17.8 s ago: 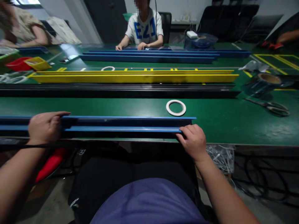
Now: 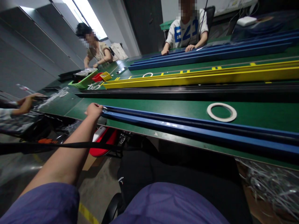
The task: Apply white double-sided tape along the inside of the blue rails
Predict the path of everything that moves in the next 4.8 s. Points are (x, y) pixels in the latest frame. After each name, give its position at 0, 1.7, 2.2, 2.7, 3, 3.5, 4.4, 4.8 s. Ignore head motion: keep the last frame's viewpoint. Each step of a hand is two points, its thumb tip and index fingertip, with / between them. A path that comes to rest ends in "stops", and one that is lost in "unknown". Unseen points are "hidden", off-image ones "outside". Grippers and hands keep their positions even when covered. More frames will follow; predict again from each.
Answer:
white tape backing strip: hidden (119, 119) (126, 120) (132, 124) (133, 126) (139, 134) (146, 137) (147, 137)
left hand: (103, 106)/(100, 107) (119, 119)/(118, 118) (128, 124)/(128, 123) (133, 130)/(135, 128) (136, 131)/(137, 131) (128, 131)/(129, 132) (146, 137)/(150, 137) (143, 133)/(147, 135)

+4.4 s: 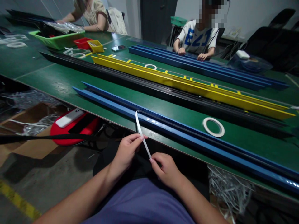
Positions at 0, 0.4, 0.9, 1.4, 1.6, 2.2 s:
white tape backing strip: (142, 136) (143, 137) (149, 140) (158, 143) (163, 144) (206, 153)
left hand: (145, 137)/(146, 138) (145, 134)/(145, 135) (144, 134)/(146, 134) (145, 134)/(151, 134) (149, 135)/(155, 135) (172, 136)/(171, 140)
right hand: (151, 160)/(151, 164) (160, 166)/(160, 169) (173, 170)/(170, 171) (192, 171)/(187, 169) (196, 173)/(192, 172) (269, 181)/(269, 180)

